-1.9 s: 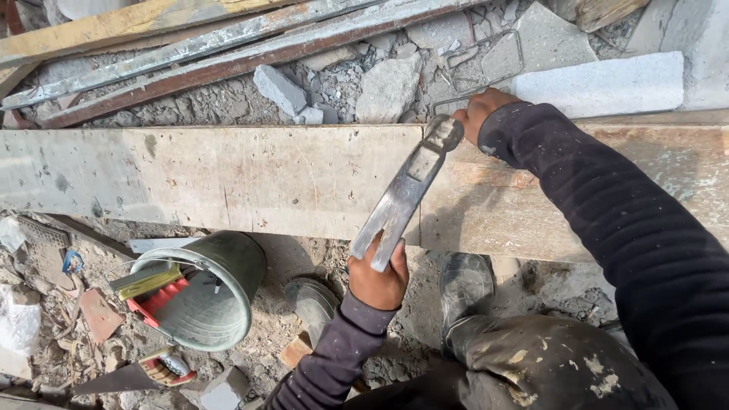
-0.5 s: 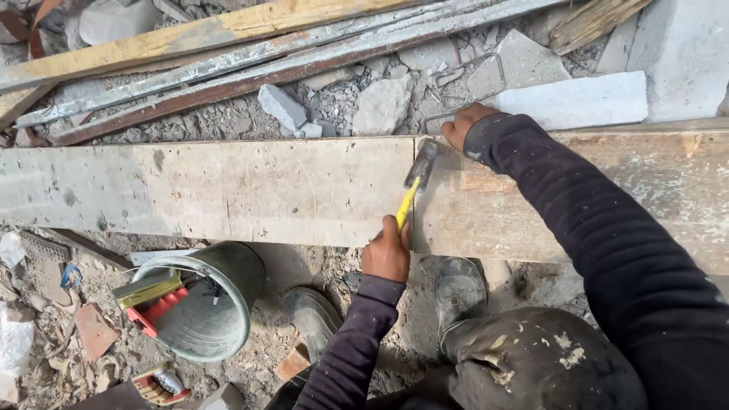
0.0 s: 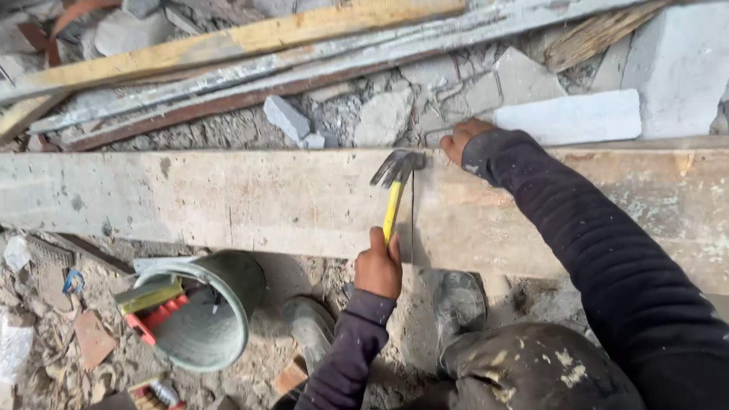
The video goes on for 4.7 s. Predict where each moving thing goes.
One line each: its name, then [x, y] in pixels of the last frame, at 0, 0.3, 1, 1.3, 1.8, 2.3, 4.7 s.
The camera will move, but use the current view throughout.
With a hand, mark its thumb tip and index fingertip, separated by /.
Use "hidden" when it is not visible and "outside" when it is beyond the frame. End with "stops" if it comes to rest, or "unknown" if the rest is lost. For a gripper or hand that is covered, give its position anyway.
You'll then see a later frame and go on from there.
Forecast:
claw hammer with yellow handle: [395, 196] [362, 184] [388, 203] [399, 206] [397, 205] [394, 202] outside
left hand: [391, 229]/[380, 231] [364, 230]/[358, 236] [361, 253]/[354, 263] [366, 252]/[359, 264] [365, 251]/[356, 263] [368, 248]/[357, 256] [284, 319]/[281, 322]
right hand: [442, 137]/[457, 136] [468, 139]/[482, 145] [449, 154]/[464, 159] [460, 155]/[473, 148] [466, 157]/[478, 161] [470, 165]/[481, 163] unknown

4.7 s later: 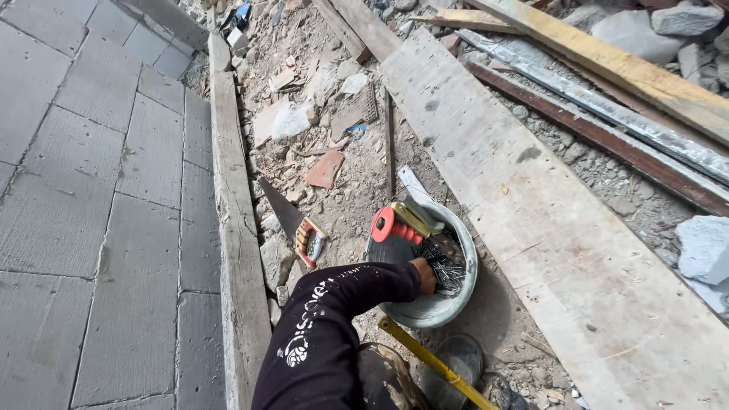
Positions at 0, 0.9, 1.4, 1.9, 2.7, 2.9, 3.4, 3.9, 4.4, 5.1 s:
claw hammer with yellow handle: [439, 364] [439, 364] [439, 364] [454, 337] outside outside outside outside outside outside
left hand: [428, 287]/[423, 285] outside outside/[523, 404] [456, 358]/[462, 341] [507, 402]/[498, 393] [511, 404]/[500, 396] [523, 401]/[520, 397] outside/[641, 399] outside outside

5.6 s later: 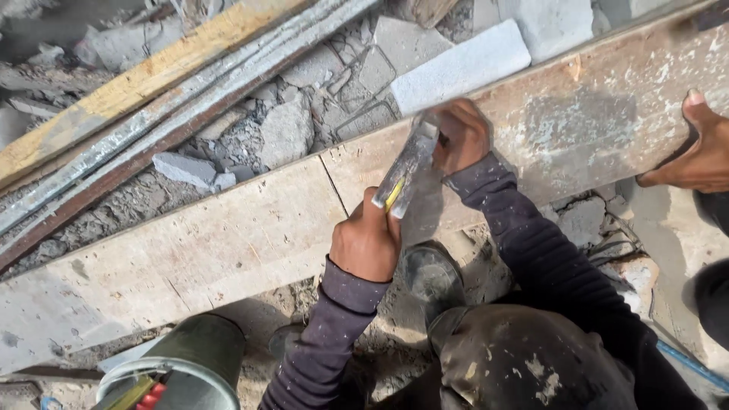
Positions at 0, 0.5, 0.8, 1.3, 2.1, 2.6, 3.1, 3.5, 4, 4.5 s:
claw hammer with yellow handle: [399, 184] [391, 167] [350, 208] [366, 189] [366, 181] [368, 209] [379, 174] [373, 181] [369, 153] [324, 158]
left hand: [397, 209]/[380, 207] [389, 189]/[373, 187] [345, 223]/[334, 199] [360, 213]/[347, 184] [355, 207]/[340, 198] [370, 201]/[353, 194] [377, 198]/[361, 194] [371, 192]/[358, 189] [370, 186]/[350, 178] [331, 197]/[314, 196]
right hand: [429, 136]/[426, 124] [426, 132]/[425, 124] [431, 90]/[441, 89] [415, 79]/[435, 94] [431, 68]/[449, 93] [432, 68]/[450, 93] [429, 73]/[448, 92] [428, 68]/[448, 87] [430, 76]/[448, 81] [411, 69]/[435, 90]

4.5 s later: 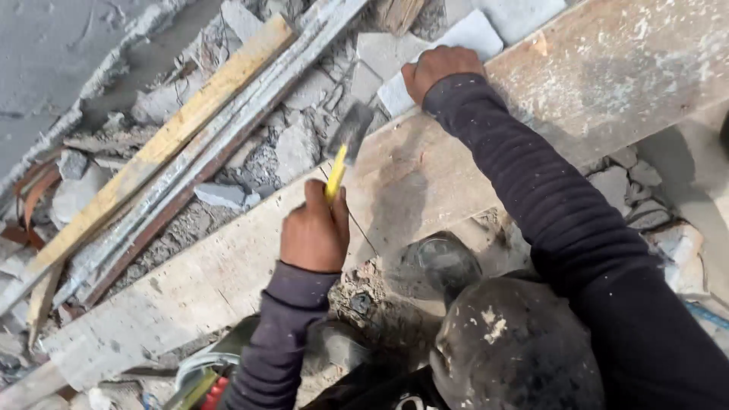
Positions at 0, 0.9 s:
claw hammer with yellow handle: [338, 169] [323, 158]

